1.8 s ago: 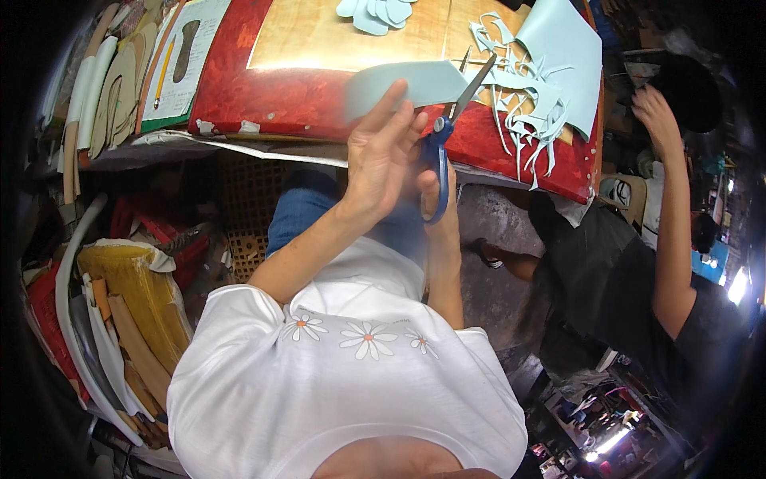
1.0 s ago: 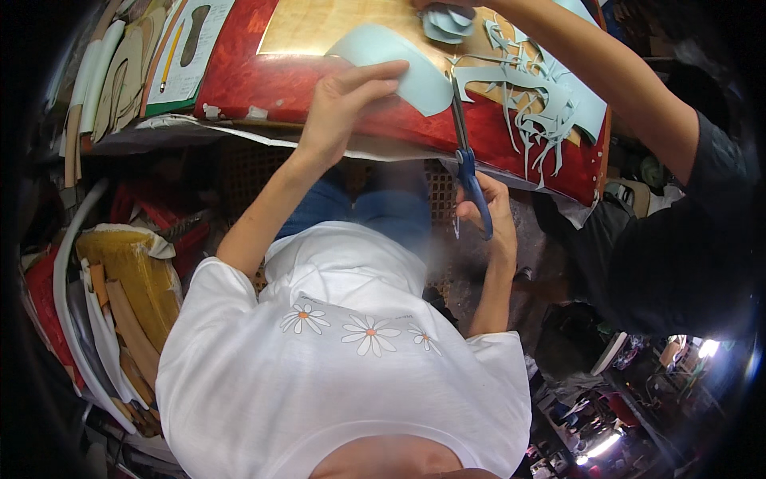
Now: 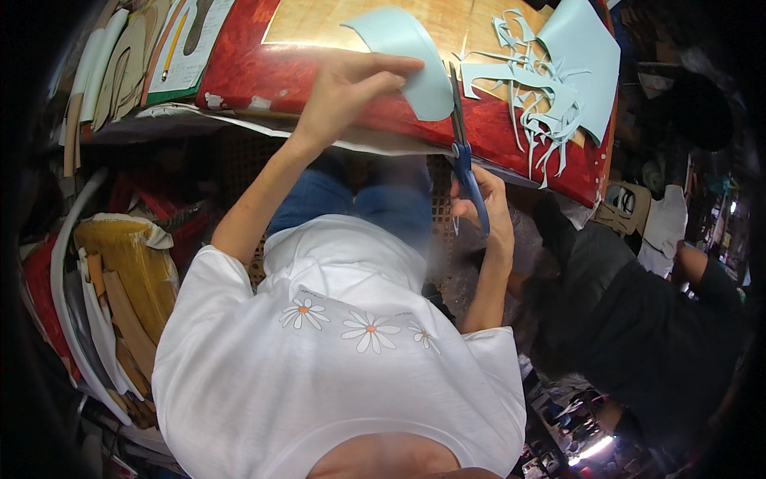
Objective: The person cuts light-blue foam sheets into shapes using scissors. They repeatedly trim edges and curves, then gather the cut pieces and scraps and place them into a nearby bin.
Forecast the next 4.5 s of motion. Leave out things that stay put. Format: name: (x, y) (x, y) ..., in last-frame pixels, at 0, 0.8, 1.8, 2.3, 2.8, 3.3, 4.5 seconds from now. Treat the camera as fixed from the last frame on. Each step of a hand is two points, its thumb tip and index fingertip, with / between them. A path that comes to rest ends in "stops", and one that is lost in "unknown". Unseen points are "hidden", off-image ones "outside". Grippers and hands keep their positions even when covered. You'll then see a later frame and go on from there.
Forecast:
blue-handled scissors: (462, 151) (453, 148) (464, 133) (468, 133) (469, 134) (472, 152) (448, 128)
light-blue foam insole piece: (410, 55) (427, 66) (442, 95) (448, 110) (432, 130) (400, 129) (414, 64)
left hand: (397, 79)/(415, 66) (424, 99)/(431, 38) (431, 99)/(432, 55) (431, 130)/(439, 82) (417, 142)/(437, 102) (385, 142)/(418, 108) (440, 91)/(429, 74)
right hand: (443, 212)/(455, 190) (428, 204)/(435, 186) (430, 179)/(424, 151) (462, 181)/(432, 150) (459, 190)/(444, 171) (463, 212)/(465, 190) (420, 163)/(415, 159)

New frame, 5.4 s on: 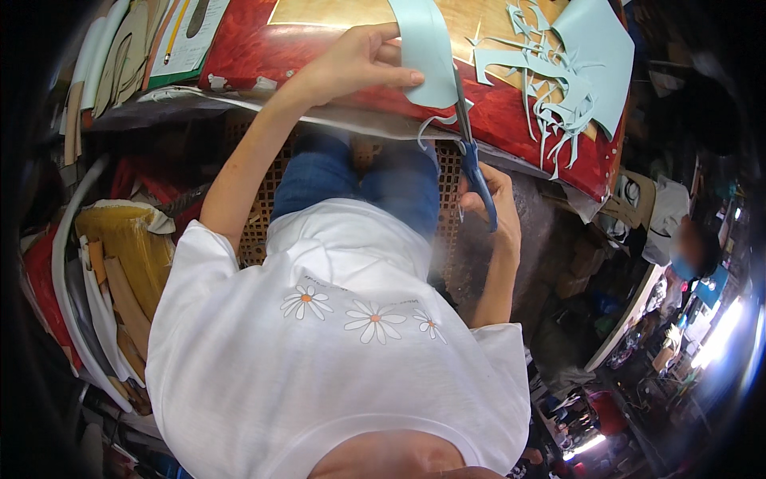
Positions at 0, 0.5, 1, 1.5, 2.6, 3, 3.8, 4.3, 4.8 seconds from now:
blue-handled scissors: (468, 148) (463, 153) (454, 149) (454, 141) (457, 176) (479, 115) (497, 119) (502, 115) (505, 118)
light-blue foam insole piece: (425, 41) (426, 40) (426, 37) (444, 63) (452, 88) (463, 99) (436, 94) (452, 101) (457, 104)
left hand: (420, 80)/(430, 45) (422, 59)/(421, 3) (420, 56)/outside (437, 93)/(453, 30) (444, 98)/(447, 40) (449, 126)/(459, 68) (425, 110)/(458, 62) (440, 118)/(468, 68) (444, 120)/(474, 73)
right hand: (450, 204)/(463, 189) (445, 201)/(463, 195) (446, 207)/(442, 188) (447, 194)/(435, 175) (427, 163)/(428, 154) (467, 157)/(440, 131) (488, 171)/(482, 157) (496, 167)/(482, 152) (488, 166)/(487, 157)

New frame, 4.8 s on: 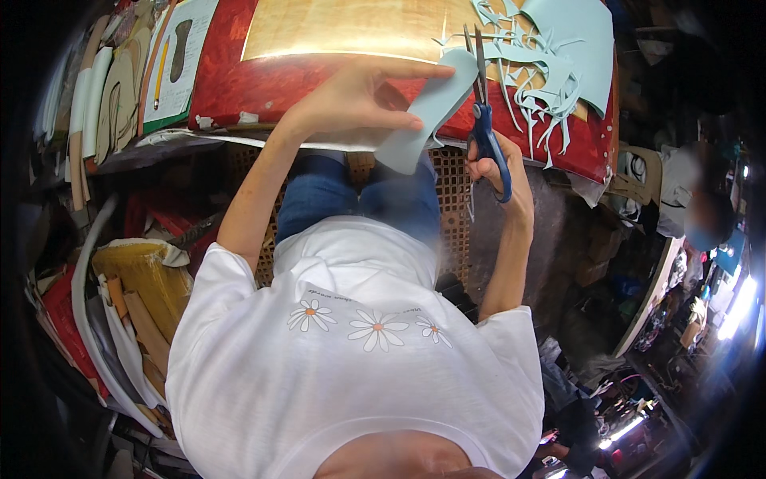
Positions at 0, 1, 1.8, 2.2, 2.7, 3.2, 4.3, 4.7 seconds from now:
blue-handled scissors: (482, 114) (595, 189) (581, 102) (622, 156) (607, 160) (602, 161) (565, 19) (545, 14)
light-blue foam insole piece: (429, 109) (546, 175) (561, 101) (594, 147) (583, 150) (583, 144) (505, 15) (493, 24)
bunch of light-blue foam scraps: (529, 72) (529, 72) (528, 94) (530, 82) (542, 86) (535, 135) (311, 80) (302, 90)
left hand: (417, 128)/(441, 75) (430, 115)/(452, 107) (517, 116)/(535, 80) (519, 83)/(533, 64) (529, 79)/(546, 67) (518, 134)/(533, 119) (319, 74)/(333, 75) (293, 86)/(327, 81)
right hand: (470, 166)/(472, 157) (554, 179)/(563, 181) (569, 100)/(567, 95) (601, 158)/(603, 151) (590, 151)/(591, 150) (591, 149)/(588, 147) (513, 21)/(523, 21) (513, 16)/(518, 26)

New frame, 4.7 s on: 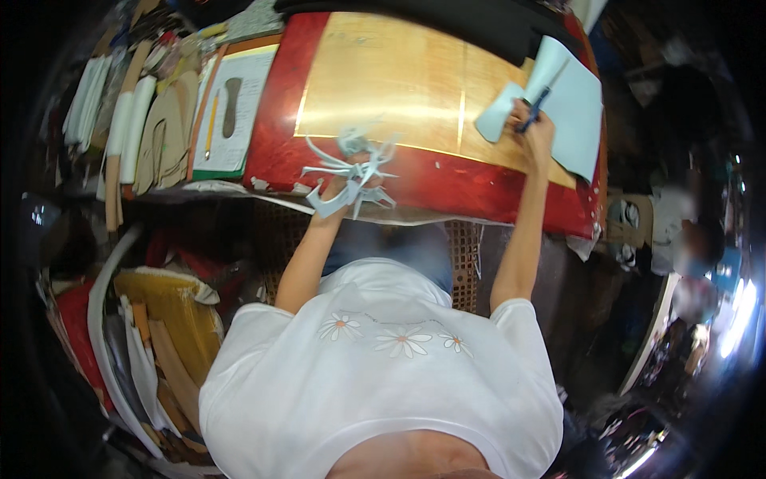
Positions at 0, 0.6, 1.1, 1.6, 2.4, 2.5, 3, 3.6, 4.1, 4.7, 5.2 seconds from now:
blue-handled scissors: (541, 98) (298, 66) (259, 79) (241, 86) (241, 86) (241, 86) (241, 86) (241, 86) (241, 86) hidden hidden
light-blue foam insole piece: (499, 111) (496, 111) (496, 111) (496, 113) (445, 117) (438, 117) (400, 123) (527, 82) (530, 141) (573, 229) (591, 361)
bunch of light-blue foam scraps: (352, 175) (357, 175) (343, 181) (350, 174) (368, 193) (367, 195) (356, 196) (353, 183) (434, 136) (552, 121) (673, 289)
large light-blue foam sheet: (570, 105) (570, 105) (570, 105) (570, 105) (570, 105) (570, 105) (570, 105) (570, 109) (520, 114) (605, 204) (633, 353)
brown insole template: (230, 107) (230, 107) (230, 107) (230, 107) (227, 111) (219, 119) (330, 96) (513, 105) (528, 145) (621, 218) (653, 350)
left hand: (343, 170)/(368, 165) (345, 157)/(362, 158) (344, 158)/(352, 164) (357, 158)/(368, 159) (379, 166)/(389, 169) (380, 169)/(390, 173) (388, 171)/(395, 174) (368, 180)/(372, 176) (461, 124)/(458, 127) (582, 121)/(580, 131) (680, 288)/(678, 296)
right hand: (515, 102)/(519, 110) (291, 64)/(292, 80) (266, 95)/(264, 90) (485, 114)/(509, 103) (228, 120)/(226, 109) (232, 121)/(228, 112) (217, 132)/(207, 130) (538, 68)/(541, 69) (557, 125)/(578, 134) (645, 225)/(641, 230) (646, 373)/(645, 374)

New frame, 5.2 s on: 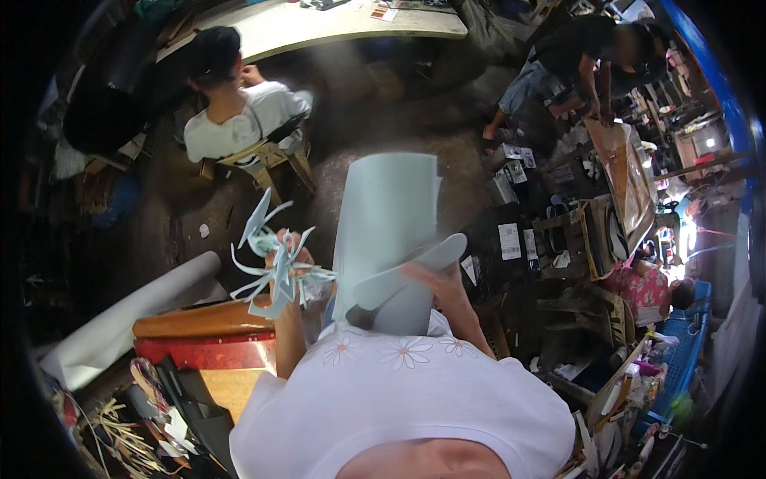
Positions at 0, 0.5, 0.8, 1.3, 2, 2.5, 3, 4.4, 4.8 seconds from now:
light-blue foam insole piece: (410, 271) (460, 145) (496, 107) (521, 56) (540, 35) (546, 37) (562, 51) (633, 127) (657, 165)
bunch of light-blue foam scraps: (278, 261) (382, 66) (467, 19) outside (495, 1) (492, 5) (492, 5) hidden hidden
large light-blue foam sheet: (387, 234) (463, 89) (506, 57) (523, 18) (547, 15) (559, 22) (564, 42) (637, 110) (658, 149)
brown insole template: (363, 315) (440, 99) (483, 49) hidden hidden (554, 5) (571, 21) (632, 102) (652, 146)
left hand: (269, 256)/(280, 244) (380, 52)/(390, 54) (470, 18)/(476, 21) outside outside (508, 3)/outside (552, 26)/(552, 35) (608, 83)/(608, 88) (621, 102)/(622, 106)
right hand: (402, 268)/(408, 247) (468, 100)/(479, 99) (512, 61)/(521, 68) (528, 20)/(534, 25) (549, 12)/(551, 15) (560, 16)/(563, 23) (577, 32)/(577, 36) (641, 108)/(640, 111) (663, 147)/(663, 155)

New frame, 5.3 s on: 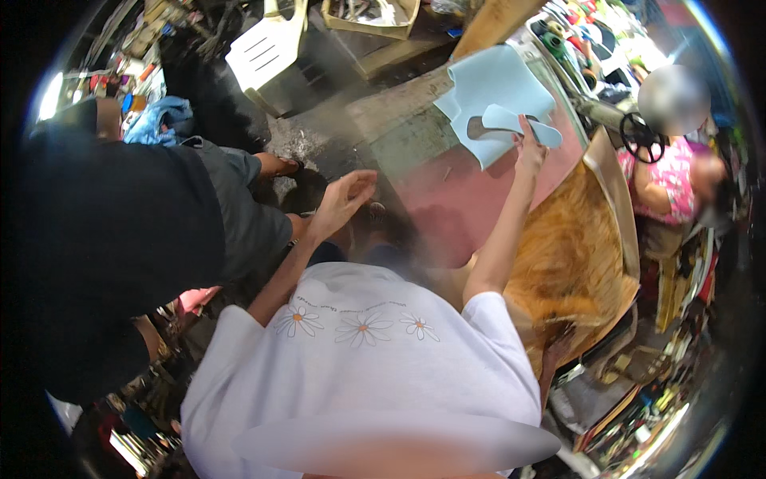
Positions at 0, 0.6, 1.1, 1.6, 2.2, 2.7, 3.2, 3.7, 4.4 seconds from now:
light-blue foam insole piece: (522, 126) (336, 33) (260, 21) (144, 113) (128, 191) (163, 273) hidden hidden hidden
large light-blue foam sheet: (493, 102) (487, 88) stops
brown insole template: (483, 128) (356, 69) (288, 26) (201, 45) (172, 60) (111, 94) (91, 116) hidden hidden
left hand: (372, 191)/(374, 175) (336, 45)/(325, 34) (264, 22)/(261, 31) (139, 115)/(139, 123) (128, 191)/(129, 207) (160, 264)/(166, 276) (132, 237)/(130, 251) (117, 178)/(115, 189) (207, 95)/(206, 110)
right hand: (518, 118)/(526, 120) (348, 68)/(350, 65) (289, 30)/(290, 38) (213, 42)/(217, 45) (180, 40)/(181, 43) (118, 76)/(118, 79) (98, 111)/(100, 110) (103, 91)/(105, 88) (217, 105)/(223, 107)

